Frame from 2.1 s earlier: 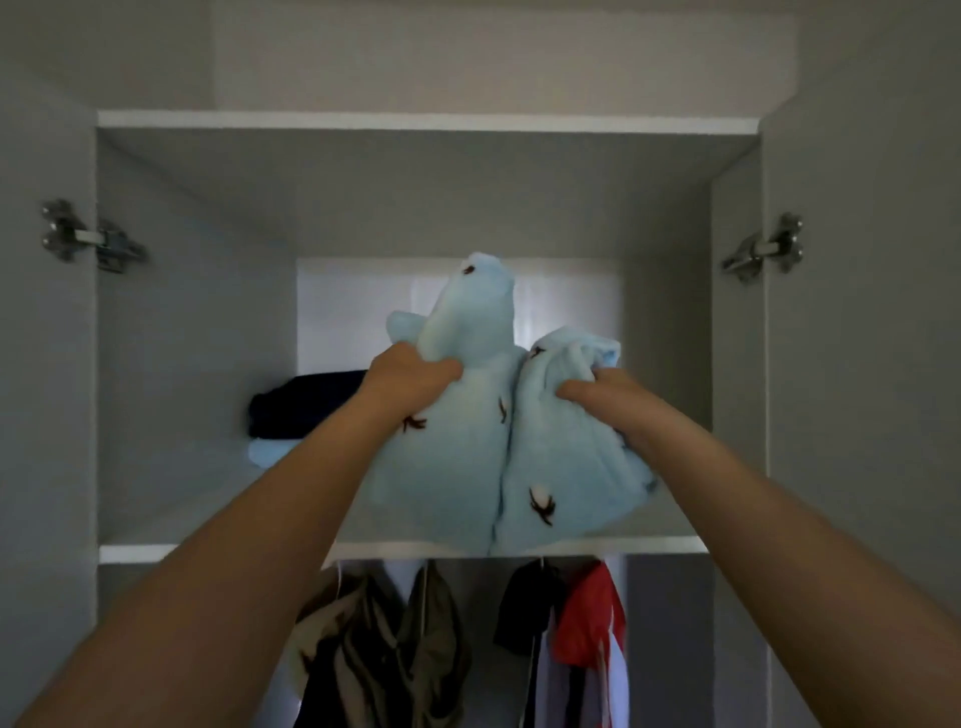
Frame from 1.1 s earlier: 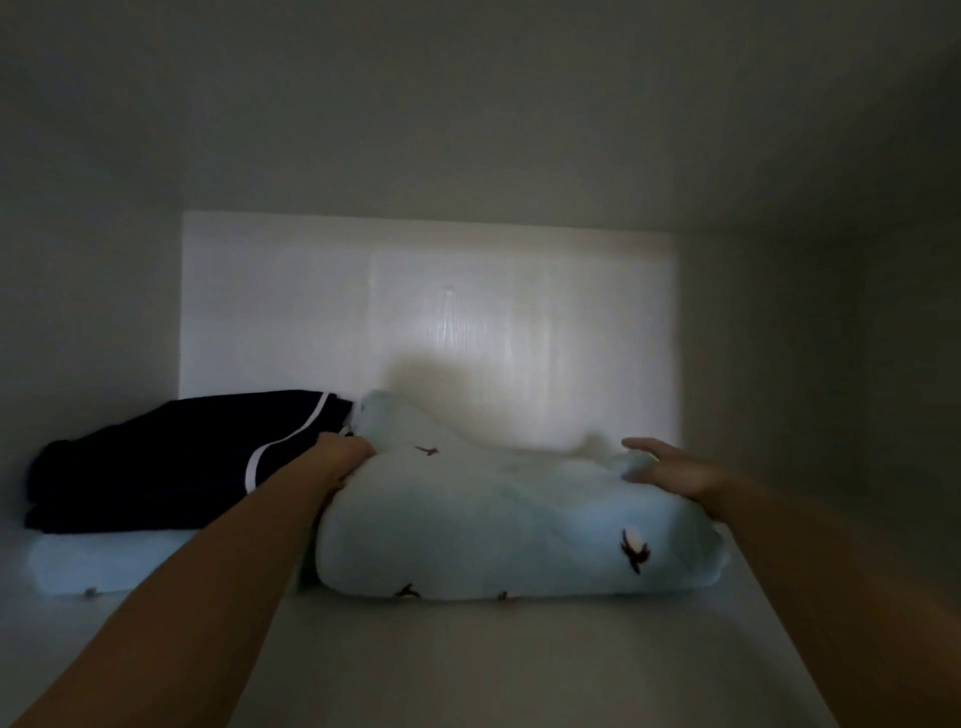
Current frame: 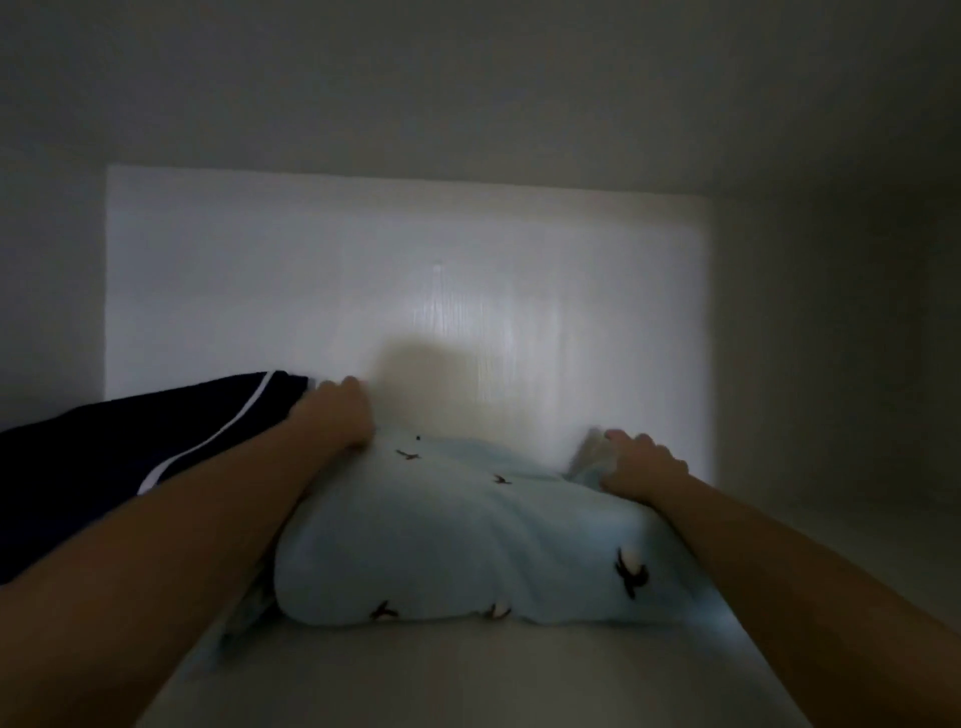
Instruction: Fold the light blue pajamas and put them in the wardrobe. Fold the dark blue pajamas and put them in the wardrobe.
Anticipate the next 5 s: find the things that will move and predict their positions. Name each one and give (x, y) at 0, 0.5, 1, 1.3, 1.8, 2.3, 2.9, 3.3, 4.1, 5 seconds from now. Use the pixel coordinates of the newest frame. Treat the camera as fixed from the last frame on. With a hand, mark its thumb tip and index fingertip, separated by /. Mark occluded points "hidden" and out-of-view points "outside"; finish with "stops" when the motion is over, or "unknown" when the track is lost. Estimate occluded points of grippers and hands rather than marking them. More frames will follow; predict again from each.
light blue patterned pajama garment: (488, 537) (495, 561) (477, 564) (470, 563) (465, 563) (469, 579) hidden hidden hidden hidden
left hand: (364, 416)/(348, 391) (459, 495)/(410, 468) (402, 480)/(370, 469) (455, 595)/(461, 500) (414, 591)/(431, 507) (331, 635)/(380, 508) unknown
right hand: (585, 472)/(602, 435) (535, 504)/(570, 517) (518, 517)/(509, 510) (516, 644)/(479, 535) (679, 598)/(599, 515) (760, 638)/(718, 529) unknown

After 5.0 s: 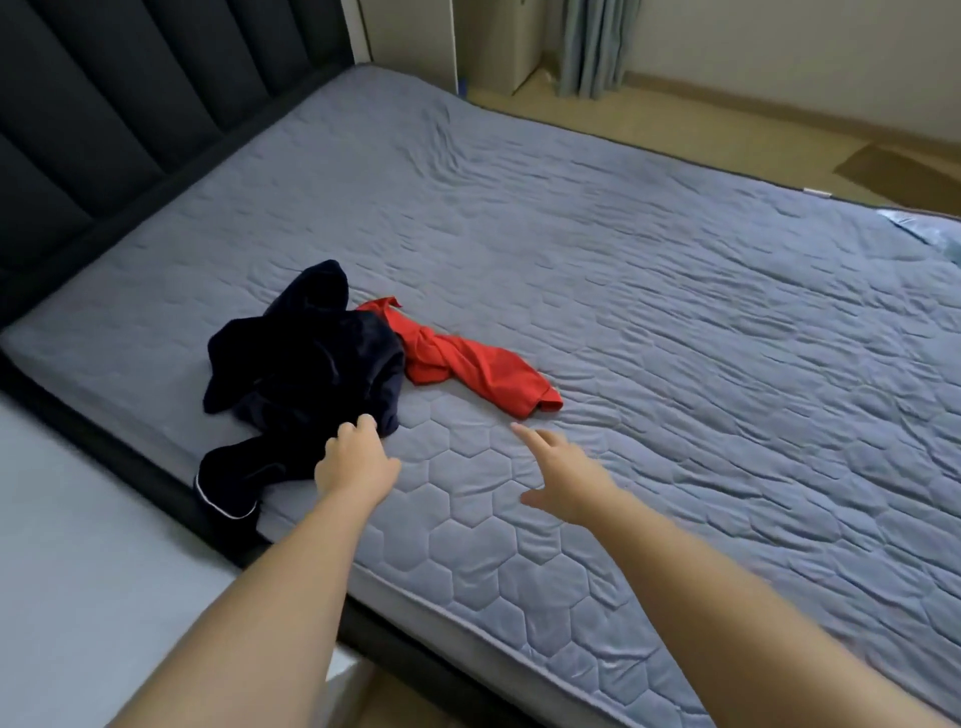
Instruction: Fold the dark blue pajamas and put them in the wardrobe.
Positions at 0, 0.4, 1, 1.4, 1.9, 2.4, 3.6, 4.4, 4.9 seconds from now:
dark blue velvet pajama top: (308, 375) (308, 375) (323, 369) (347, 346) outside hidden hidden hidden hidden
left hand: (389, 455)/(371, 430) (361, 452)/(327, 405) (334, 428)/(344, 402) (312, 284)/(353, 269) unknown
right hand: (521, 494)/(512, 419) (471, 511)/(469, 449) (485, 538)/(477, 484) (495, 442)/(488, 371) outside unknown

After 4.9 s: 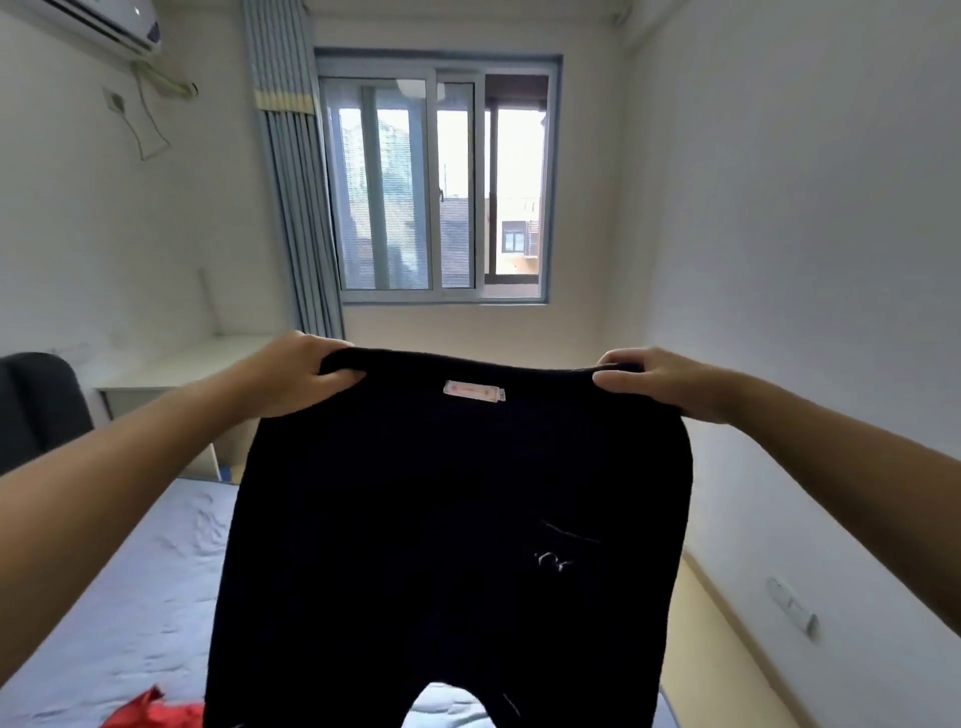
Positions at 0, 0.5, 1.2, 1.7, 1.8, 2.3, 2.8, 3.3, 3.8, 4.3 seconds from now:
dark blue velvet pajama top: (458, 540) (506, 547) (500, 516) (489, 509) (490, 531) (490, 605) outside outside outside outside
left hand: (358, 373)/(356, 383) (384, 415)/(372, 383) (384, 358)/(364, 350) (340, 294)/(329, 314) (357, 315)/(334, 346) (364, 415)/(355, 433) (454, 709)/(439, 664) outside outside outside
right hand: (588, 384)/(589, 397) (646, 382)/(642, 384) (661, 316)/(642, 323) (656, 291)/(661, 311) (660, 320)/(667, 341) (603, 396)/(611, 407) (541, 690)/(535, 639) outside outside outside

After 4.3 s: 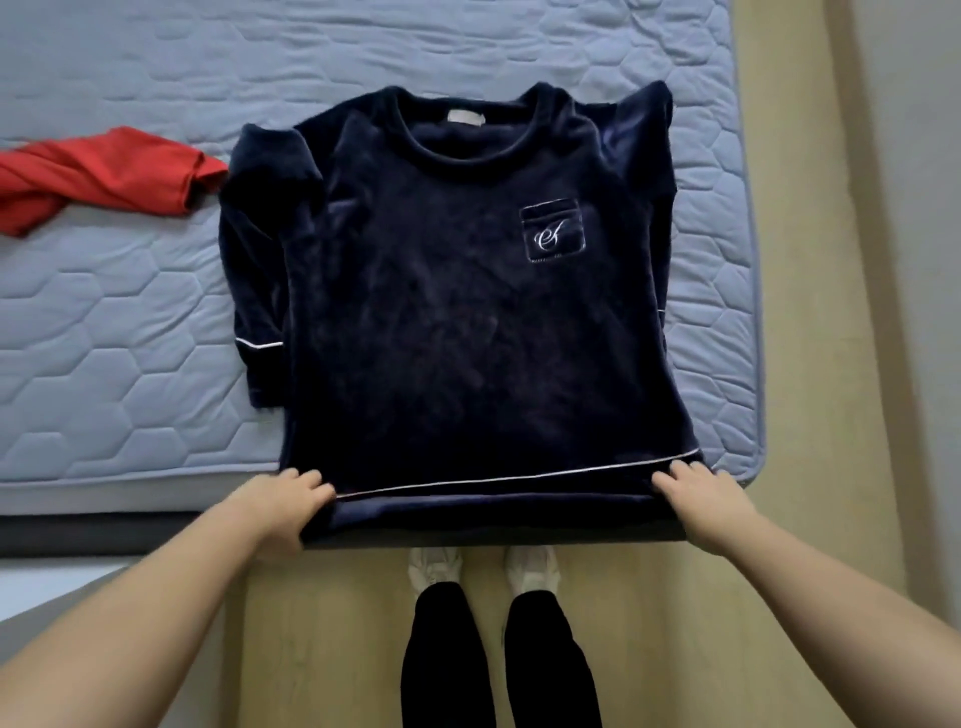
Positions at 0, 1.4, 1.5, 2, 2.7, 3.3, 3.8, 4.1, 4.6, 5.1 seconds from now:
dark blue velvet pajama top: (478, 323) (356, 268) (366, 265) (330, 255) (257, 233) (292, 243) (394, 274) (438, 291) (457, 324) (460, 319)
left hand: (302, 527)/(329, 497) outside outside outside outside outside (65, 285)/(33, 253) (323, 364)/(311, 365) (281, 512)/(282, 499) (388, 408)/(375, 378)
right hand: (684, 503)/(654, 477) (242, 271)/(237, 231) (246, 272)/(237, 230) (233, 247)/(232, 219) (207, 241)/(211, 201) (189, 250)/(202, 199) (324, 255)/(342, 219) (390, 318)/(398, 277) (427, 407)/(416, 367) (543, 349)/(545, 312)

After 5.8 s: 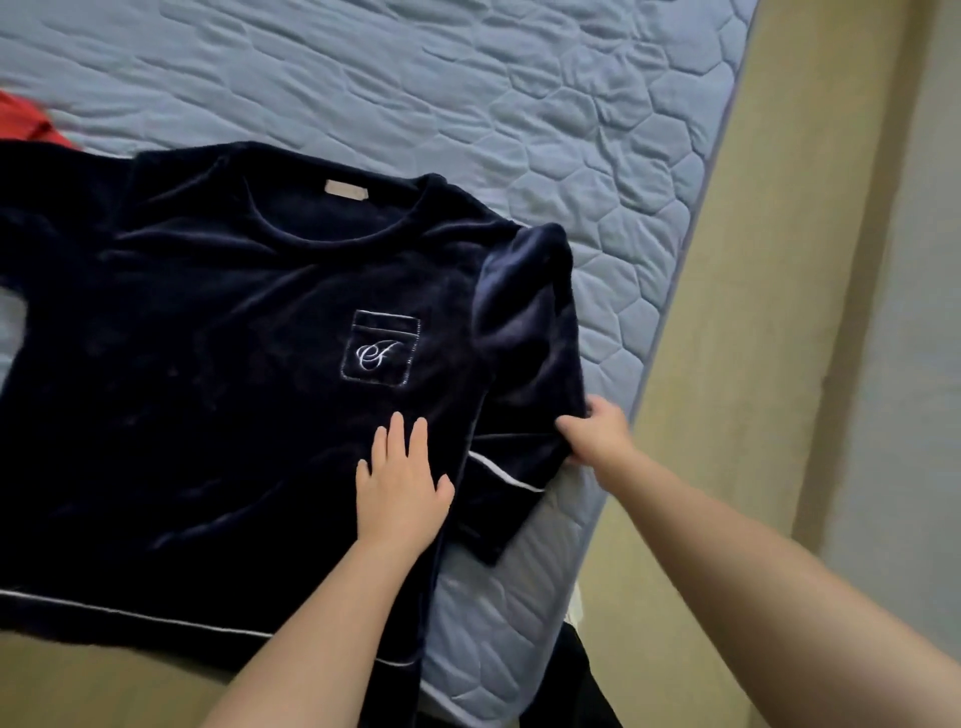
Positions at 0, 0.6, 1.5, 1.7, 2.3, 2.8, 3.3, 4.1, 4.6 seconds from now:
dark blue velvet pajama top: (248, 413) (310, 408) (229, 444) (222, 467) (235, 450) (365, 343) (426, 303) (345, 339) (256, 435)
left hand: (445, 468)/(414, 411) (524, 433)/(514, 392) (300, 698)/(345, 618) (302, 719)/(342, 640) (437, 525)/(444, 501) (569, 288)/(575, 272) (612, 313)/(623, 262) (794, 427)/(722, 337) (52, 495)/(29, 485)
right hand: (562, 428)/(554, 415) (779, 350)/(772, 351) (376, 687)/(377, 673) outside (590, 514)/(586, 513) (655, 353)/(641, 317) (737, 414)/(733, 401) (777, 295)/(691, 357) (377, 396)/(373, 421)

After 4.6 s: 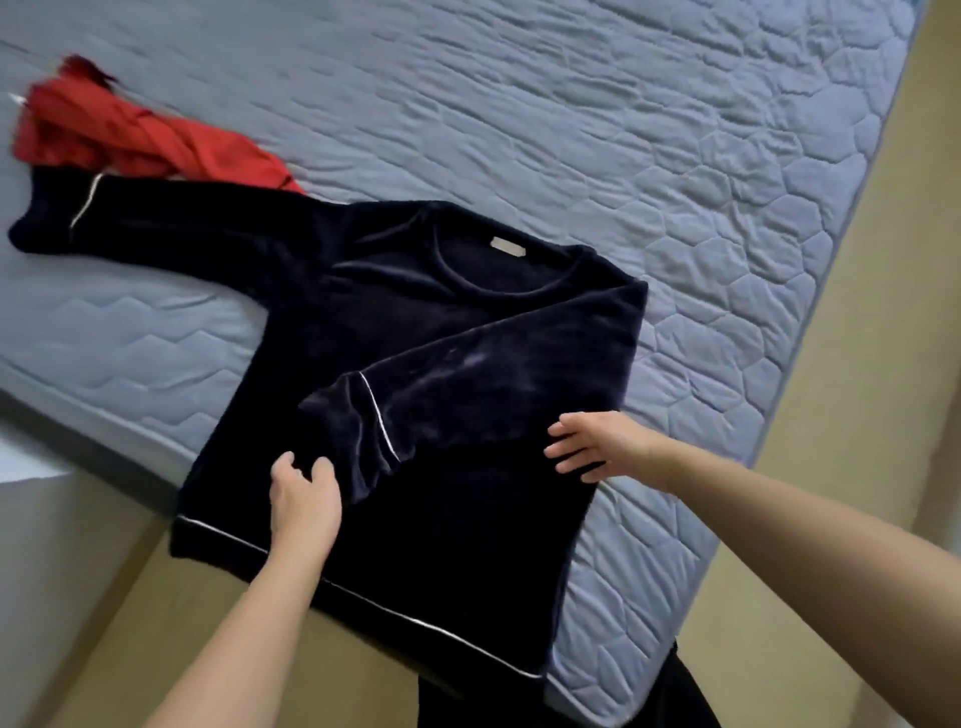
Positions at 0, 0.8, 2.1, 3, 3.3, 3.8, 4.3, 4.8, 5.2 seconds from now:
dark blue velvet pajama top: (435, 435) (422, 426) (428, 429) (428, 429) (398, 402) (429, 414) (459, 438) (457, 431) (493, 435)
left hand: (323, 460)/(295, 451) (607, 421)/(601, 426) (301, 458)/(299, 476) (109, 298)/(128, 307) (77, 221)/(90, 226) (139, 239)/(151, 238) (291, 445)/(321, 405) (320, 351)/(328, 348) (328, 318)/(341, 318)
right hand: (559, 418)/(546, 438) (627, 321)/(609, 285) (468, 462)/(478, 424) (275, 324)/(278, 277) (271, 323)/(282, 283) (244, 175)/(231, 217) (443, 503)/(438, 478) (430, 382)/(442, 360) (397, 282)/(412, 277)

